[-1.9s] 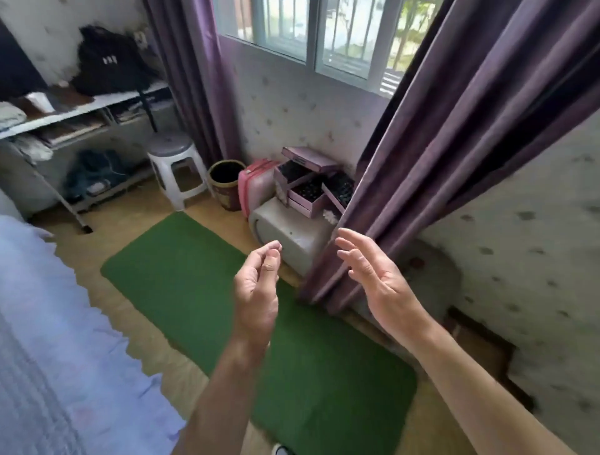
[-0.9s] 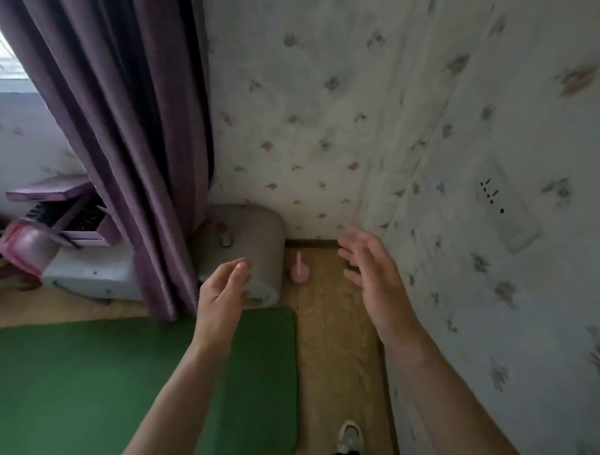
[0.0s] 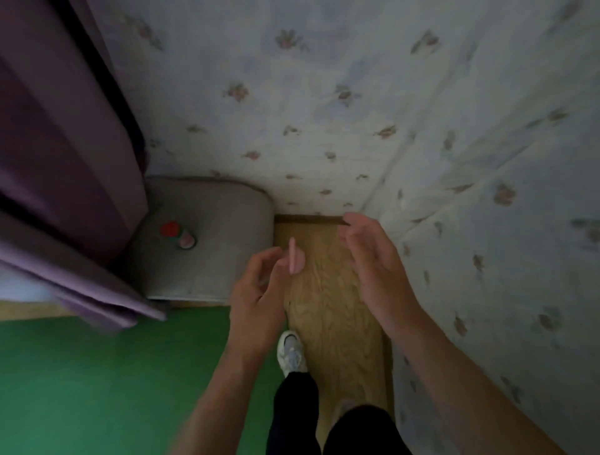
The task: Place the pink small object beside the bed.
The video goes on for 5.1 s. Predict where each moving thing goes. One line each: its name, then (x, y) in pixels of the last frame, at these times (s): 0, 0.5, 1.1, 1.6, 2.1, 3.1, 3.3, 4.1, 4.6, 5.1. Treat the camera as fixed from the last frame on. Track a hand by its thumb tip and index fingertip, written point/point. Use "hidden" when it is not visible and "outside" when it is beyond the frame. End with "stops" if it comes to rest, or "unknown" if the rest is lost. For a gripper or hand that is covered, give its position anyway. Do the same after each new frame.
small pink kettlebell: (293, 258) (293, 258) (289, 255) (291, 256) (275, 219) (125, 311) outside hidden hidden hidden
left hand: (283, 261)/(288, 252) (289, 257)/(289, 252) (297, 259)/(289, 255) (297, 260)/(294, 258) (284, 228)/(281, 224) (46, 392)/outside unknown
right hand: (351, 228)/(341, 212) (310, 231)/(312, 227) (289, 252)/(292, 239) (290, 248)/(294, 234) (274, 211)/(280, 188) outside unknown

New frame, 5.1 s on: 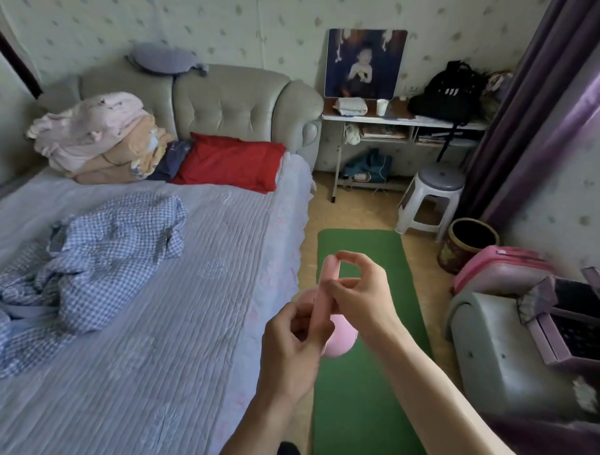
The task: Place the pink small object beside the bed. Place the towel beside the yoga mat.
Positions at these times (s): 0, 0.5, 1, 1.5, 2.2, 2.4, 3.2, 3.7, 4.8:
small pink kettlebell: (327, 317) (323, 225) (309, 186) (310, 221) (307, 249) stops
left hand: (330, 314)/(328, 313) (319, 200)/(318, 197) (310, 175)/(308, 174) (312, 210)/(310, 213) (309, 241)/(309, 242) (310, 242)/(309, 243) (304, 197)/(307, 205) (300, 185)/(306, 189) (261, 283)/(289, 273)
right hand: (329, 283)/(335, 256) (322, 194)/(326, 183) (311, 166)/(309, 168) (310, 203)/(309, 208) (310, 241)/(308, 241) (309, 241)/(308, 240) (321, 201)/(318, 202) (348, 186)/(345, 186) (429, 307)/(401, 268)

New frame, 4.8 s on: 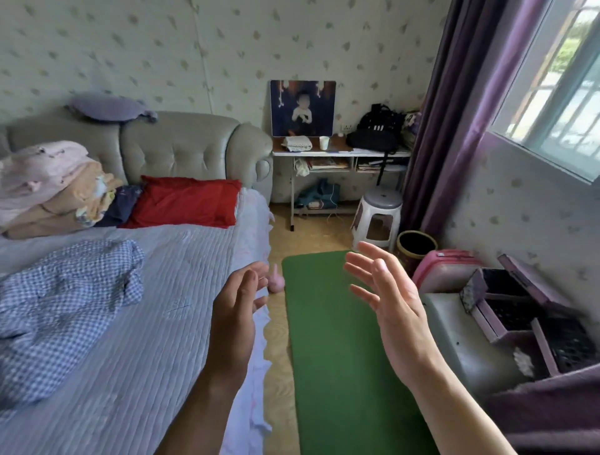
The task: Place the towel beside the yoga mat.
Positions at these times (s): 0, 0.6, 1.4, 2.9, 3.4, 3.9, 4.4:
left hand: (249, 274)/(269, 267) outside unknown
right hand: (374, 262)/(353, 246) outside unknown

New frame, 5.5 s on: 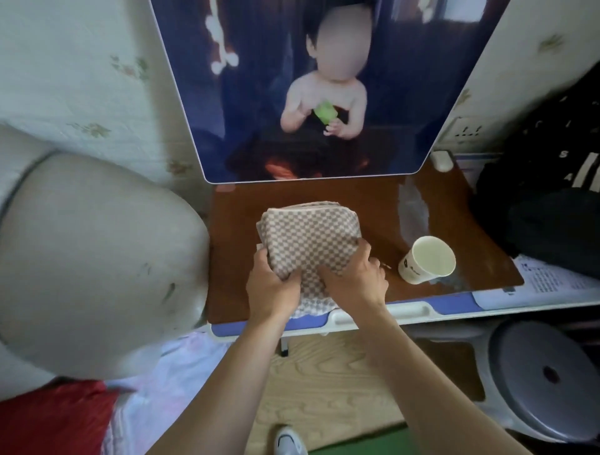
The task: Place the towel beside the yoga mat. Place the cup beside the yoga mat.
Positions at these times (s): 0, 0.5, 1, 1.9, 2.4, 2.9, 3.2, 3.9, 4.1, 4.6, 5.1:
folded checkered towel: (310, 253) (312, 369) outside outside outside outside outside outside outside outside outside
left hand: (297, 269)/(278, 250) (293, 410)/(251, 344) outside outside outside outside outside outside outside outside outside
right hand: (318, 265)/(358, 242) (352, 387)/(393, 330) outside outside outside outside outside outside outside outside unknown

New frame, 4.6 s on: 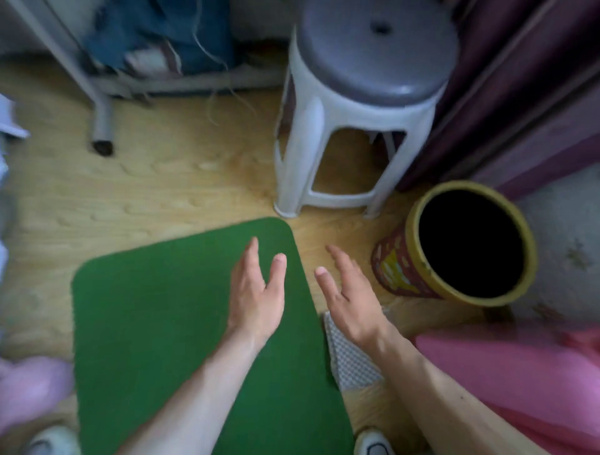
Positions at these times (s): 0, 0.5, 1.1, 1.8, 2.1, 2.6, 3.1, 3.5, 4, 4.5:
white paper cup: outside outside outside outside outside hidden hidden outside (31, 172) (90, 211)

